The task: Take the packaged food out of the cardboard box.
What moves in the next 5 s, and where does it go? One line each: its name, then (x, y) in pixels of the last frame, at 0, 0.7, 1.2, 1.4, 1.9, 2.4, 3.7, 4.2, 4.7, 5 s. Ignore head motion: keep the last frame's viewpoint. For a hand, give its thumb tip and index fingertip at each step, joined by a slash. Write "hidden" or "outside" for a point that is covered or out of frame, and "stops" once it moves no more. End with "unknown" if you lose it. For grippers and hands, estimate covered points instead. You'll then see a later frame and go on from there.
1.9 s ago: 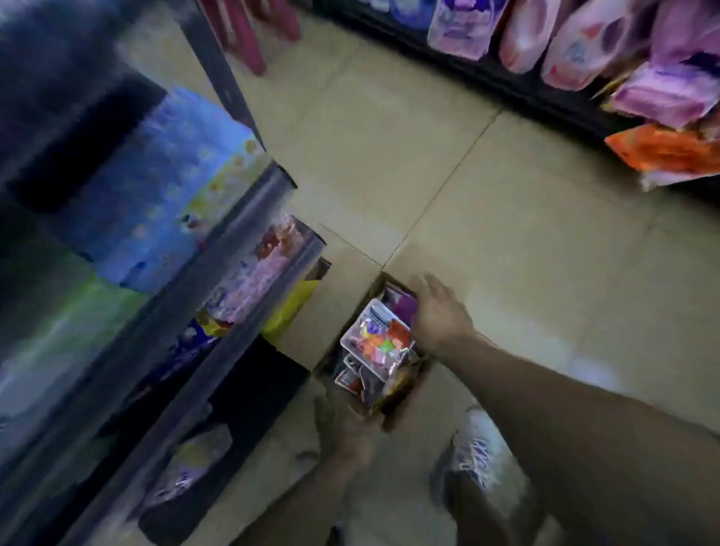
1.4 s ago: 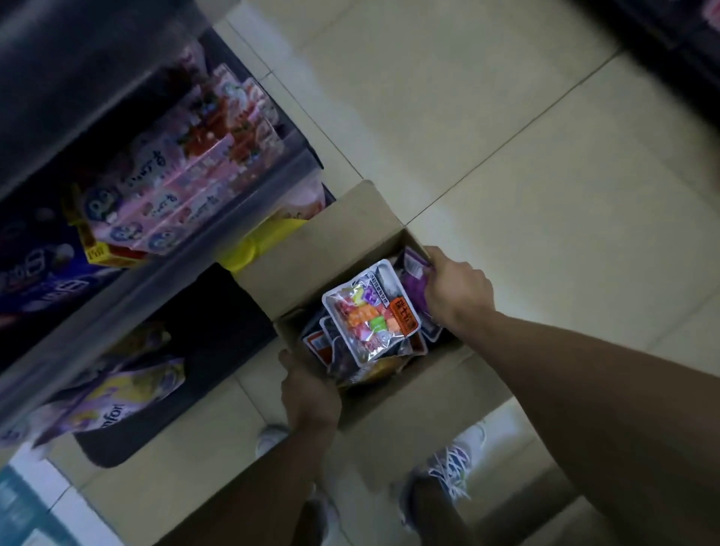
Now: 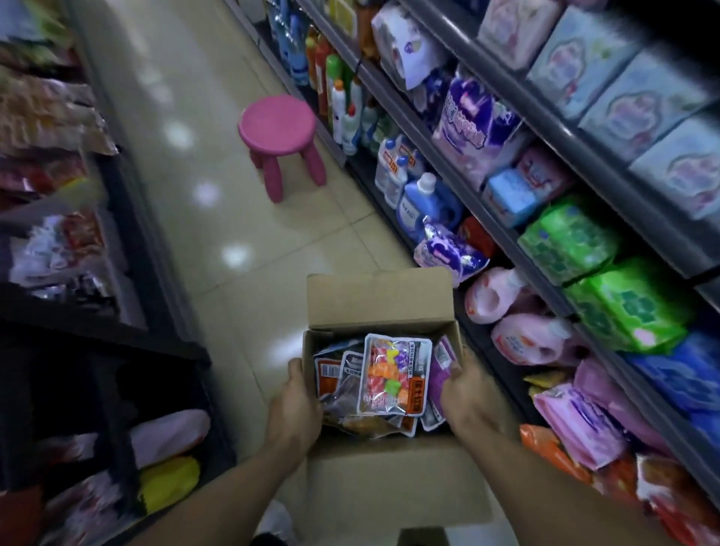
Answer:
open cardboard box: (385, 388) (314, 263) (234, 220) (211, 195) (166, 189) (160, 195) (139, 187) stops
orange packet of multicolored candies: (395, 375) (315, 255) (236, 214) (211, 187) (166, 181) (154, 189) (132, 183) (152, 188) (148, 182) (132, 168)
bunch of orange and purple candy packets: (349, 381) (293, 284) (224, 242) (204, 216) (169, 209) (165, 214) (145, 205) (150, 207) (153, 198) (135, 187)
left hand: (325, 390)/(314, 370) (271, 294)/(263, 294) (209, 259)/(204, 263) (197, 244)/(189, 241) (175, 235)/(160, 236) (179, 234)/(169, 241) (158, 219)/(148, 233) (168, 196)/(136, 225) (169, 197)/(154, 207) (141, 187)/(136, 196)
right hand: (457, 369)/(459, 356) (344, 224)/(345, 225) (253, 182)/(252, 187) (222, 156)/(216, 159) (162, 151)/(158, 155) (144, 169)/(143, 172) (117, 176)/(98, 176) (159, 185)/(140, 193) (155, 181)/(148, 191) (141, 174)/(132, 167)

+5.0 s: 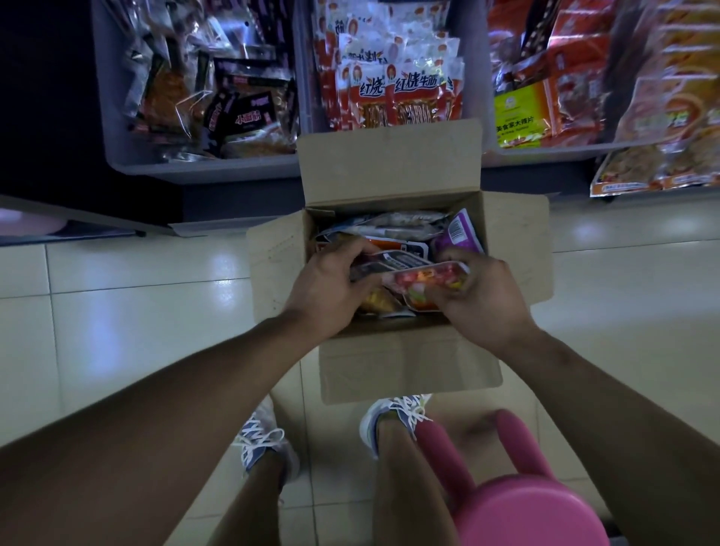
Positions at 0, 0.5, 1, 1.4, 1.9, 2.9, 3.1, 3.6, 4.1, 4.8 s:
yellow mango candy packet: (382, 302) (382, 302) (382, 302) (382, 302) hidden hidden hidden hidden (421, 273) (411, 274)
orange packet of multicolored candies: (425, 281) (371, 288) (300, 309) (257, 321) (276, 311) (269, 296) (266, 301) (270, 304) (305, 307) (273, 309)
bunch of orange and purple candy packets: (388, 265) (352, 224) (279, 247) (225, 261) (252, 246) (252, 231) (252, 235) (263, 235) (296, 234) (254, 237)
left hand: (387, 276)/(378, 256) (312, 220)/(328, 244) (308, 299)/(278, 269) (262, 310)/(225, 286) (289, 302)/(252, 273) (284, 292)/(243, 261) (281, 297)/(242, 264) (287, 297)/(250, 261) (320, 304)/(287, 268) (287, 300)/(249, 268)
right hand: (417, 288)/(433, 280) (362, 278)/(369, 250) (358, 274)/(399, 217) (350, 267)/(369, 213) (377, 269)/(370, 239) (377, 339)/(342, 267) (361, 339)/(333, 276) (358, 291)/(338, 263) (448, 271)/(452, 259) (458, 266)/(465, 269)

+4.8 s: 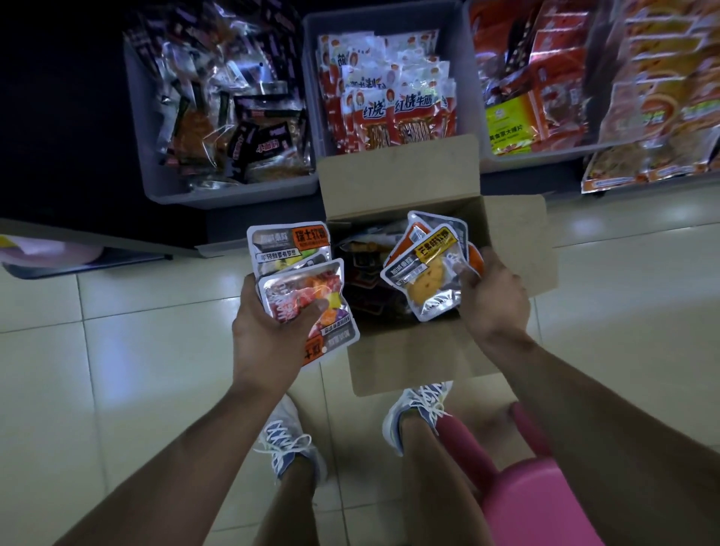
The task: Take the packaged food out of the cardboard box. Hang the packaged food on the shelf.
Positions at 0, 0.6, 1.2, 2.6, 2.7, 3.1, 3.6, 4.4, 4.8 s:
orange packet of green and orange candies: (414, 239) (429, 227) hidden hidden hidden hidden hidden hidden hidden
orange packet of multicolored candies: (309, 312) (246, 355) hidden hidden hidden hidden hidden hidden hidden
bunch of orange and purple candy packets: (289, 250) (274, 142) hidden hidden hidden hidden hidden hidden hidden
left hand: (321, 303)/(287, 277) (325, 251)/(343, 239) unknown
right hand: (467, 263)/(474, 266) (628, 410)/(588, 403) unknown

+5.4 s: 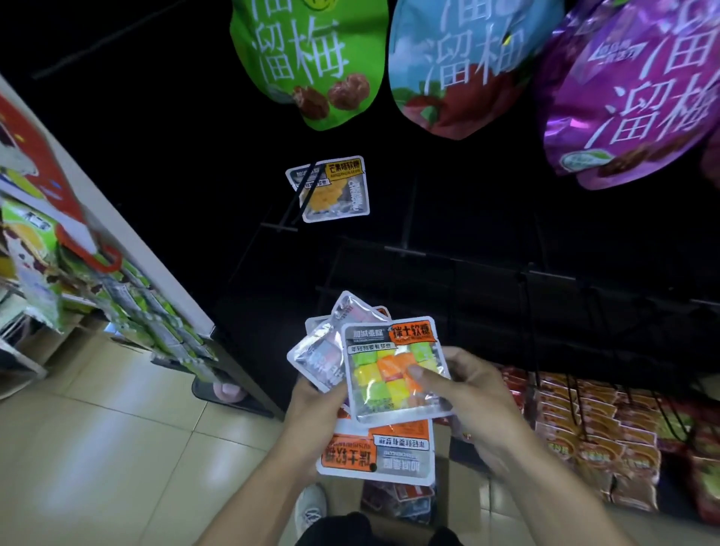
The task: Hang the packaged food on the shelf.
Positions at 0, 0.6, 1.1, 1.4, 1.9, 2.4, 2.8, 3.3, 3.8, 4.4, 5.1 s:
orange packet of green and orange candies: (395, 367) (397, 275) (403, 276) (411, 217) (409, 200) stops
purple packet of pastel candies: (328, 343) (304, 355) (305, 347) (307, 331) (332, 317) (420, 337) (487, 312) (522, 311) (456, 366) (517, 297) (509, 231)
orange packet of multicolored candies: (379, 445) (335, 415) (327, 410) (324, 396) (357, 387) (447, 439) (431, 434) (417, 397) (402, 378) (398, 357) (404, 366)
purple packet of pastel candies: hidden (360, 345) (357, 342) (359, 330) (382, 344) (405, 358) (423, 369) (419, 340) (412, 317) (389, 304) (397, 306)
bunch of orange and purple candy packets: hidden hidden hidden hidden hidden hidden (395, 358) (395, 323) (387, 304) (359, 296) (365, 294)
left hand: (367, 377)/(367, 365) (320, 374)/(318, 363) (315, 366)/(317, 360) (315, 350)/(318, 344) (346, 340)/(345, 330) (452, 395)/(422, 373) (430, 401)/(413, 390) (421, 366)/(403, 352) (422, 344)/(413, 338) (393, 329)/(381, 321) (399, 335)/(382, 324)
right hand: (406, 372)/(419, 352) (416, 261)/(406, 258) (421, 265)/(413, 263) (426, 211)/(419, 216) (363, 296)/(379, 287) (443, 325)/(456, 318) (510, 299)/(503, 309) (546, 282)/(541, 294) (476, 384)/(472, 330) (538, 280)/(533, 268) (527, 213)/(525, 215)

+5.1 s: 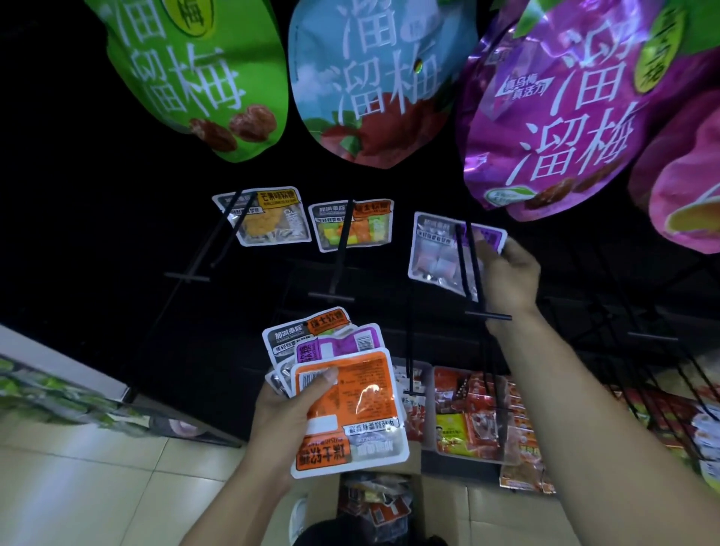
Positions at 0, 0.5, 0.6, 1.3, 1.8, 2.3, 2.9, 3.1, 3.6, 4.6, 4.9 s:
purple packet of pastel candies: (453, 254) (450, 233) stops
orange packet of multicolored candies: (348, 412) (362, 406) (371, 408) (403, 384) (347, 380) (367, 370) (416, 349) (359, 323) (335, 305) (324, 306) (330, 307)
purple packet of pastel candies: (339, 344) (352, 338) (361, 340) (334, 418) (297, 411) (297, 399) (346, 383) (335, 392) (302, 391) (296, 394) (295, 388)
orange packet of multicolored candies: hidden hidden hidden (329, 473) (299, 466) (298, 462) (324, 433) (303, 435) (270, 440) (262, 444) (260, 441)
bunch of orange and purple candy packets: (304, 334) (309, 325) (315, 327) (312, 360) (266, 361) (268, 355) (313, 337) (287, 340) (261, 341) stops
left hand: (340, 380)/(325, 364) (355, 373)/(334, 352) (359, 376)/(344, 356) (350, 432)/(342, 394) (309, 417)/(301, 385) (312, 416)/(301, 383) (345, 394)/(337, 366) (325, 396)/(319, 370) (291, 403)/(286, 378) (284, 407)/(284, 379) (282, 403)/(281, 376)
right hand: (470, 236)/(468, 239) (372, 410)/(397, 376) (369, 425)/(395, 390) (433, 370)/(417, 377) (398, 387)/(371, 385) (393, 358)/(405, 330) (446, 320)/(441, 316) (392, 302)/(387, 298) (371, 288)/(365, 291) (363, 285)/(357, 288) (373, 289)/(364, 295)

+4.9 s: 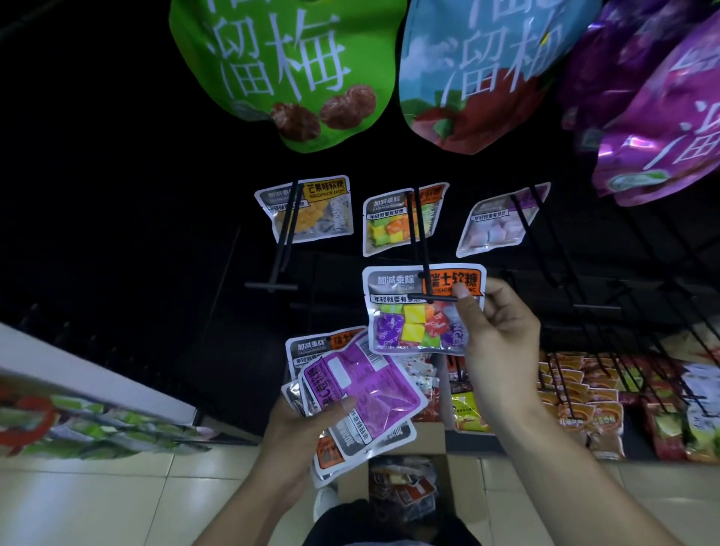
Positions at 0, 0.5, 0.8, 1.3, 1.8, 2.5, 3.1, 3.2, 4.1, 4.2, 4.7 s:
orange packet of multicolored candies: (423, 308) (426, 313) (426, 271) (419, 225) stops
purple packet of pastel candies: (362, 392) (384, 405) (394, 422) (417, 424) (512, 362) (496, 408) (575, 330) (574, 326) (518, 227) stops
orange packet of multicolored candies: (336, 450) (364, 472) (382, 494) (411, 509) (444, 437) (426, 444) (450, 407) (451, 409) (442, 435) (444, 432) (514, 385)
bunch of orange and purple candy packets: (317, 347) (326, 366) (337, 385) (350, 390) (395, 371) (413, 348) (408, 347) (409, 348) (396, 364) (396, 364) (429, 402)
left hand: (353, 408)/(344, 380) (378, 426)/(361, 395) (392, 447)/(363, 412) (417, 450)/(387, 413) (434, 418)/(411, 390) (454, 418)/(426, 378) (440, 404)/(424, 379) (442, 404)/(425, 379) (433, 430)/(407, 391) (436, 430)/(409, 390) (444, 401)/(427, 374)
right hand: (461, 285)/(453, 292) (455, 284)/(471, 313) (449, 247)/(452, 267) (436, 319)/(443, 307) (506, 366)/(520, 347) (518, 366)/(507, 339) (586, 306)/(586, 294) (587, 302)/(584, 289) (540, 215)/(552, 221) (545, 243)/(557, 242) (522, 385)/(526, 362)

